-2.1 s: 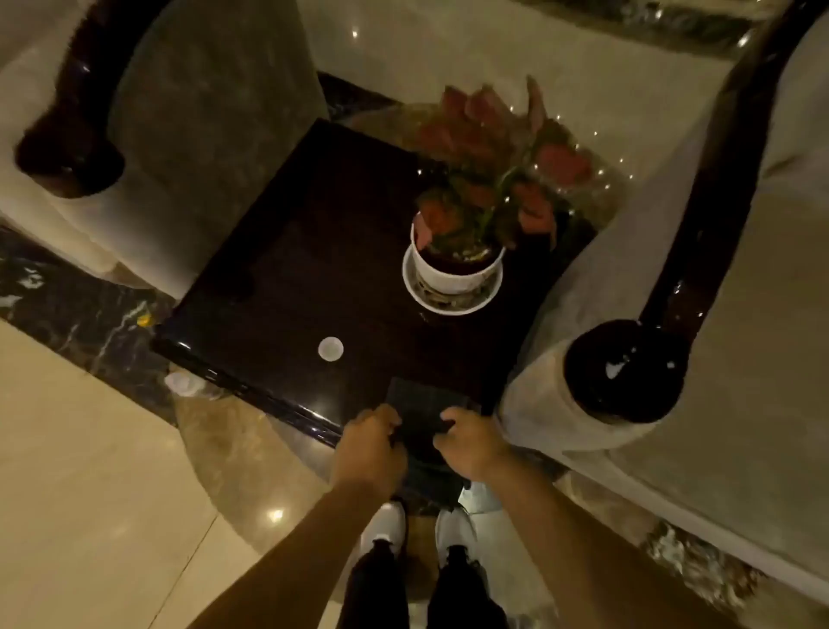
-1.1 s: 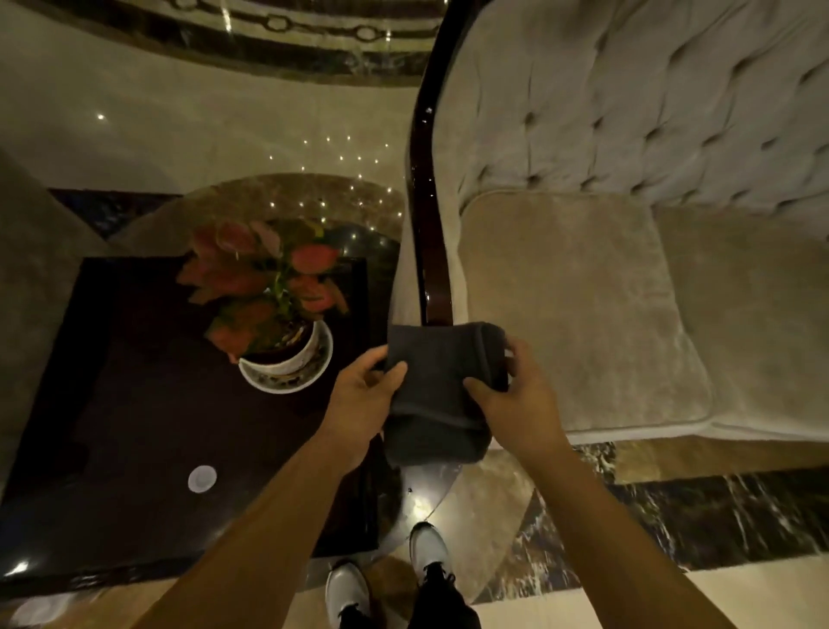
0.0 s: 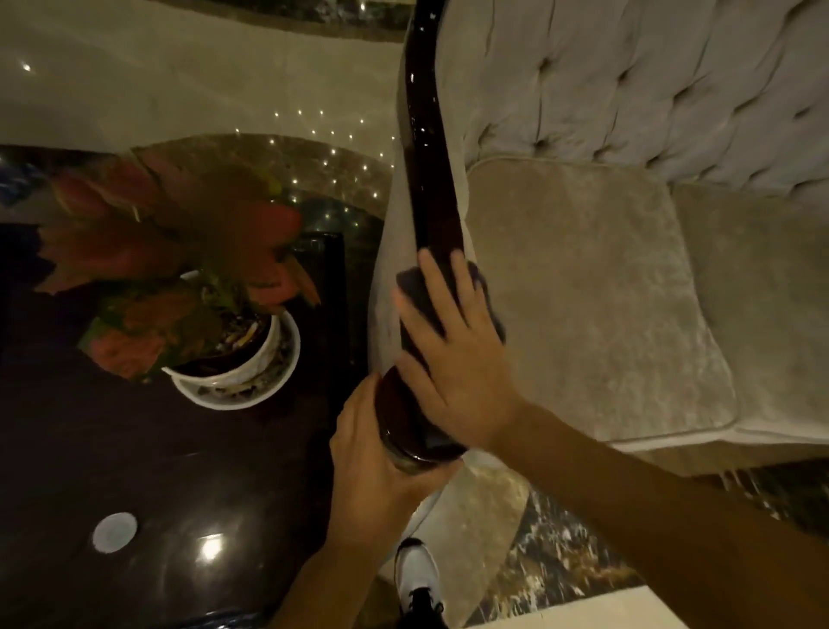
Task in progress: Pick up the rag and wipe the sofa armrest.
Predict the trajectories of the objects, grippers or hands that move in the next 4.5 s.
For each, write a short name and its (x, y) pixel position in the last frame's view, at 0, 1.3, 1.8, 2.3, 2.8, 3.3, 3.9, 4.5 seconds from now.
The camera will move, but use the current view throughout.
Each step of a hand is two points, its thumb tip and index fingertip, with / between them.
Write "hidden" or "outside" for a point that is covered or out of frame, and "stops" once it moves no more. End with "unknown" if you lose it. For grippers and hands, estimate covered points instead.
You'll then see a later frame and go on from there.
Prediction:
dark grey rag: (447, 340) (424, 52) outside outside outside outside outside outside
left hand: (469, 453)/(393, 362) (451, 124)/(403, 109) (457, 34)/(416, 21) outside outside outside outside outside
right hand: (407, 343)/(402, 288) (390, 6)/(398, 38) outside outside outside outside outside outside

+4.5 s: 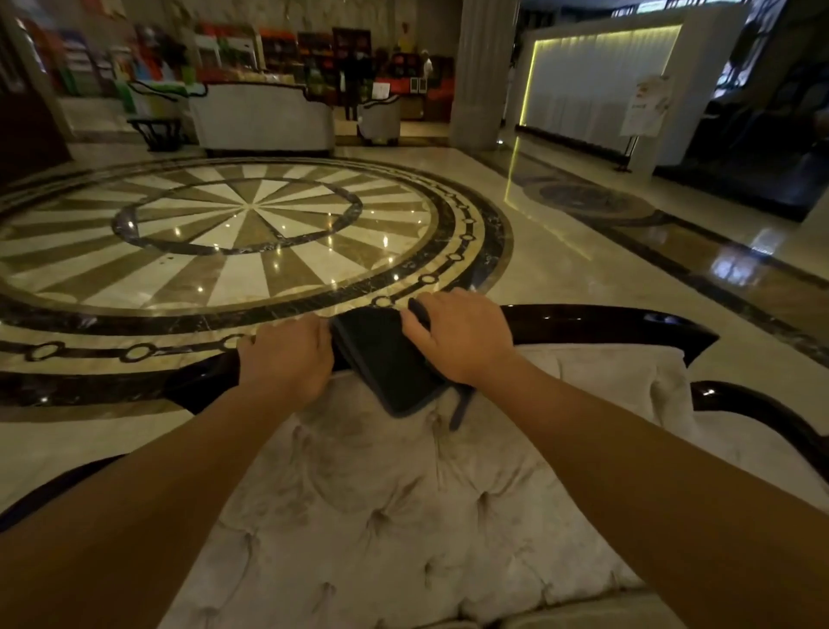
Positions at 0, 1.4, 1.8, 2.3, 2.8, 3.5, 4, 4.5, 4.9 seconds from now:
dark grey rag: (399, 357) (666, 347) (667, 363) (712, 395) outside outside outside outside outside
left hand: (325, 320)/(323, 344) (667, 299)/(639, 319) (715, 307)/(685, 323) (743, 342)/(722, 347) outside/(814, 421) outside outside outside outside
right hand: (404, 309)/(424, 318) (692, 316)/(693, 340) (672, 341)/(650, 349) (728, 384)/(708, 382) outside outside outside outside outside

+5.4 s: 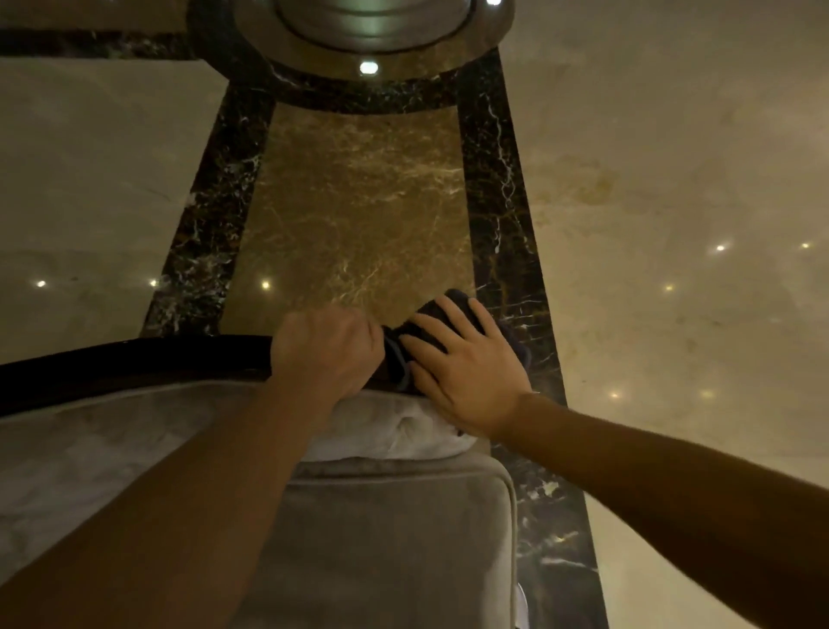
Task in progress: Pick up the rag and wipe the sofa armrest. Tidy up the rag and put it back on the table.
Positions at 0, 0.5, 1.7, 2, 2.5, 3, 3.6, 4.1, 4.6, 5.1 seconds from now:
dark grey rag: (447, 340) (418, 333) hidden hidden hidden hidden hidden hidden hidden hidden
left hand: (363, 334)/(353, 331) (359, 327)/(344, 353) unknown
right hand: (415, 364)/(408, 344) (390, 277)/(424, 312) unknown

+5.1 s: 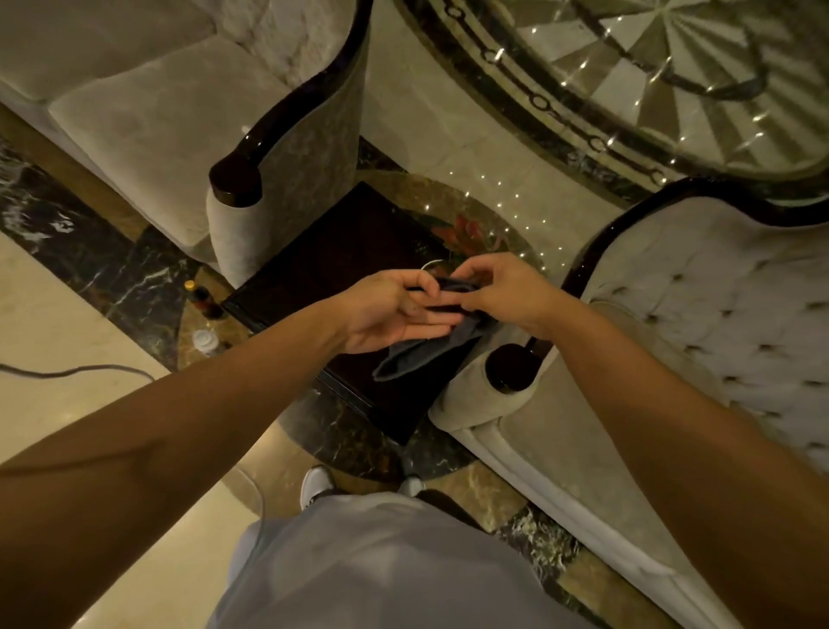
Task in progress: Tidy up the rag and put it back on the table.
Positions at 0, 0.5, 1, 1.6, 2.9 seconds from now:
dark grey rag: (434, 337) (523, 281) (521, 310) (481, 317) (445, 360)
left hand: (423, 322)/(438, 301) (448, 267)/(461, 301) (432, 311)/(434, 304) (444, 246)/(438, 246) (425, 323)/(422, 331)
right hand: (459, 304)/(447, 294) (608, 242)/(580, 223) (611, 291)/(625, 296) (571, 291)/(568, 288) (485, 355)/(477, 343)

